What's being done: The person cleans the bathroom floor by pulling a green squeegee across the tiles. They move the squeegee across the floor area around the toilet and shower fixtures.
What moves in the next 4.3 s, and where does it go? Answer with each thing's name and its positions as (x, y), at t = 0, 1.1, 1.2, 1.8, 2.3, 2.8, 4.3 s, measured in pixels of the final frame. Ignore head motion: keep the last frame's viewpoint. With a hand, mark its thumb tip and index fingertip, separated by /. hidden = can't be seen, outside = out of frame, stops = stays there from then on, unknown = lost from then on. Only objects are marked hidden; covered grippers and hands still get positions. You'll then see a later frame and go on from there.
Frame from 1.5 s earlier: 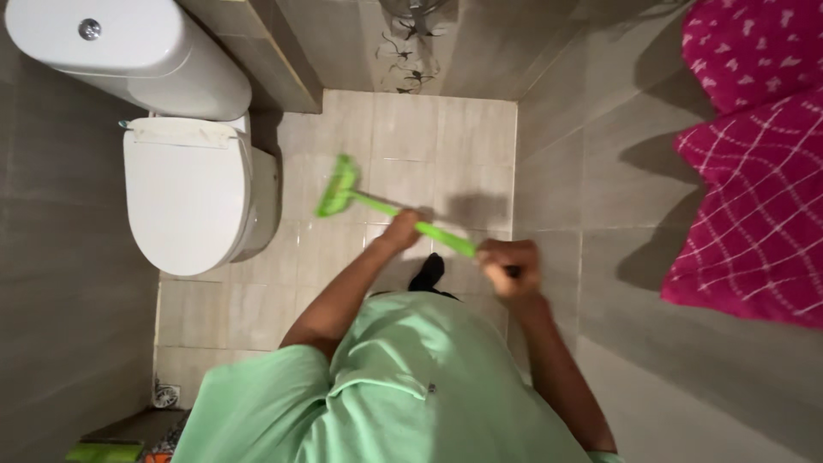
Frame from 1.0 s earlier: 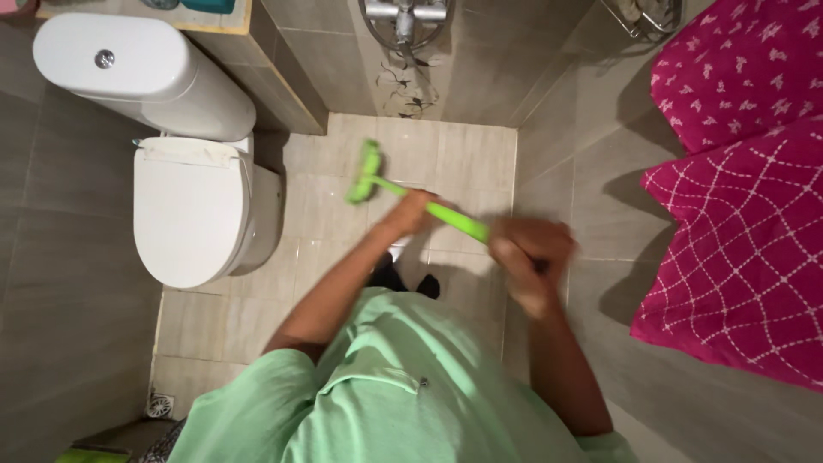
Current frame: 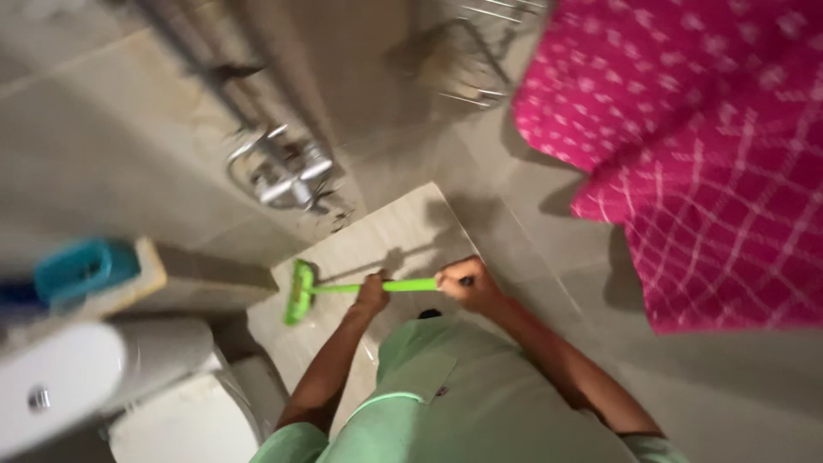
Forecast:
green long-handled floor squeegee: (356, 288) (476, 231) (459, 218) (501, 250) (534, 316) (521, 352) outside
left hand: (389, 284)/(392, 272) (485, 276)/(503, 267) (464, 260)/(484, 251) (497, 301)/(516, 301) (532, 349)/(545, 348) (509, 367)/(523, 372) outside
right hand: (439, 280)/(450, 287) (572, 270)/(583, 295) (552, 263)/(563, 285) (644, 343)/(638, 376) (651, 395)/(631, 424) outside outside

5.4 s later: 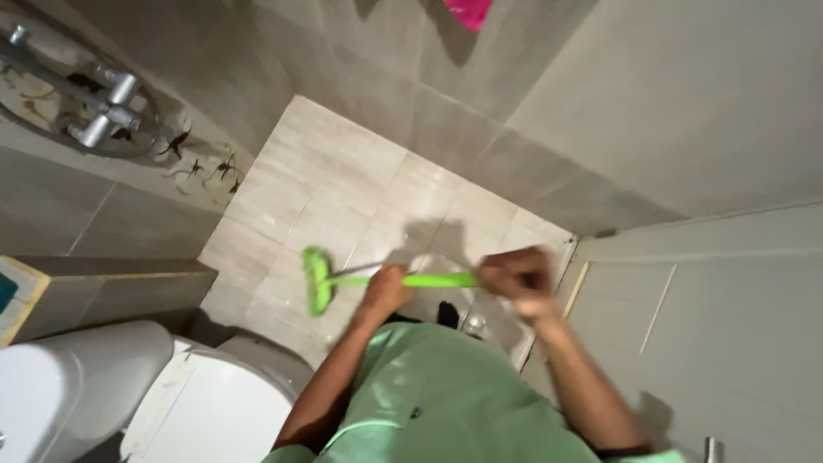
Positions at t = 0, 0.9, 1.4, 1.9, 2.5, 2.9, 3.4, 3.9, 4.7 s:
green long-handled floor squeegee: (365, 280) (482, 305) (447, 423) outside outside outside outside outside (463, 445)
left hand: (411, 283)/(407, 280) (502, 290)/(495, 288) (488, 376)/(481, 376) (475, 456)/(475, 454) (471, 451)/(471, 447) outside outside (446, 440)/(446, 436) (497, 382)/(499, 377)
right hand: (488, 273)/(503, 298) (600, 320)/(621, 335) (607, 409)/(634, 411) outside outside outside outside outside outside

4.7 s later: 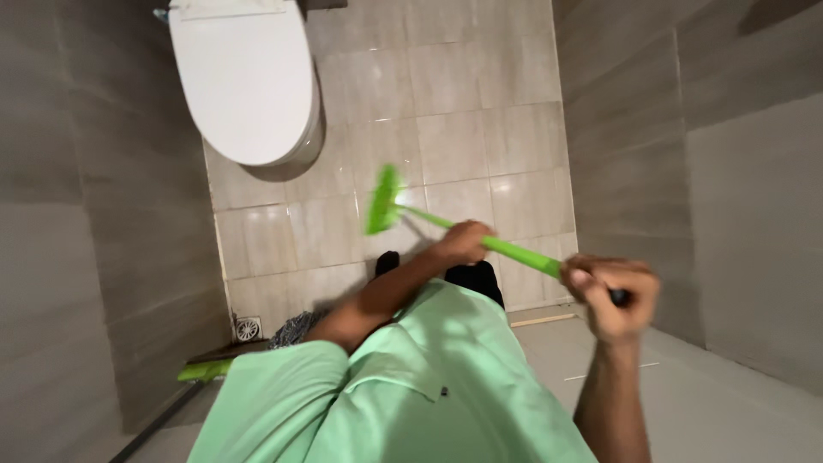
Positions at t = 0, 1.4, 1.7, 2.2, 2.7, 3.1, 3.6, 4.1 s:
green long-handled floor squeegee: (445, 224) (617, 186) (670, 218) (655, 178) (748, 184) (693, 194) (748, 156) (787, 33)
left hand: (485, 247)/(488, 247) (576, 218)/(586, 211) (615, 261)/(622, 260) (613, 227)/(625, 231) (651, 249)/(670, 258) (635, 251)/(646, 260) (665, 229)/(661, 221) (698, 138)/(688, 136)
right hand: (580, 272)/(603, 303) (742, 271)/(737, 276) outside outside/(804, 292) outside outside outside outside

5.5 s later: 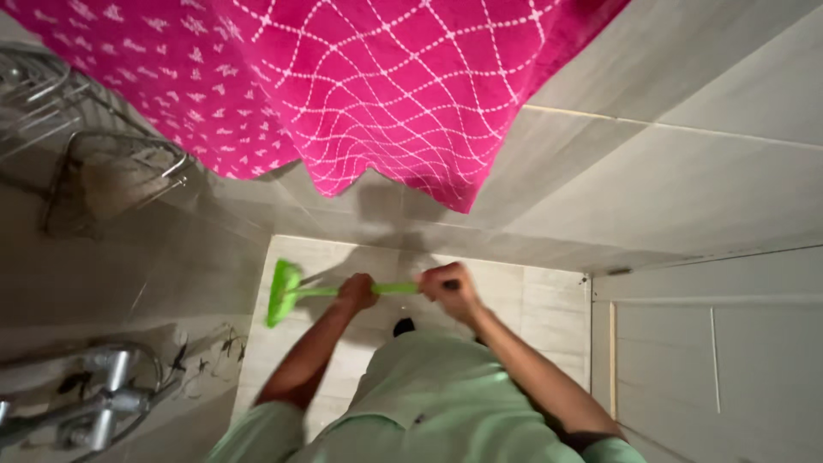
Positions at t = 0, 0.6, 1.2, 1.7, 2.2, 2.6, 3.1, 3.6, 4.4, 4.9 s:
green long-handled floor squeegee: (334, 292) (436, 309) (677, 390) (626, 369) outside outside outside outside outside outside
left hand: (379, 294)/(373, 292) (464, 293)/(459, 290) (620, 383)/(608, 379) (583, 357)/(578, 355) (474, 446)/(470, 446) outside outside outside outside (659, 461)/outside
right hand: (424, 280)/(431, 295) (533, 295)/(550, 312) outside (728, 413)/(739, 418) outside outside outside outside outside outside

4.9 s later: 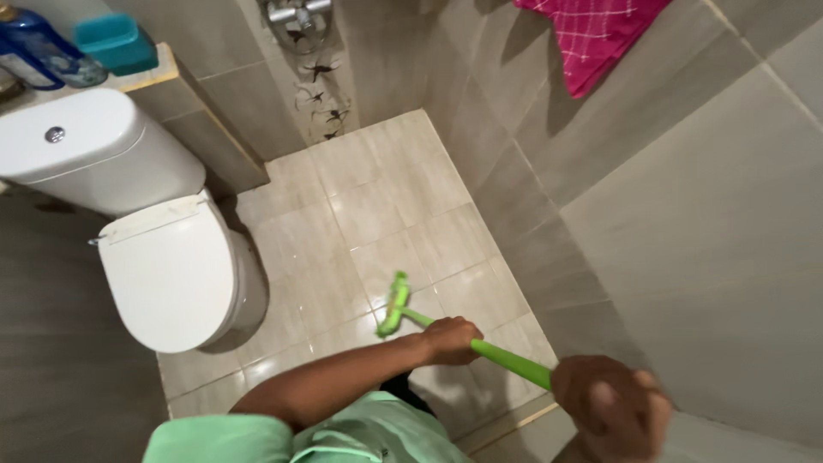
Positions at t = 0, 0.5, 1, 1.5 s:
green long-handled floor squeegee: (428, 323) (358, 351) (245, 432) (263, 422)
left hand: (477, 349)/(470, 353) (414, 363)/(417, 361) (324, 409)/(325, 414) (354, 396)/(350, 405)
right hand: (605, 392)/(610, 415) (441, 398)/(462, 434) (317, 443)/(351, 459) outside

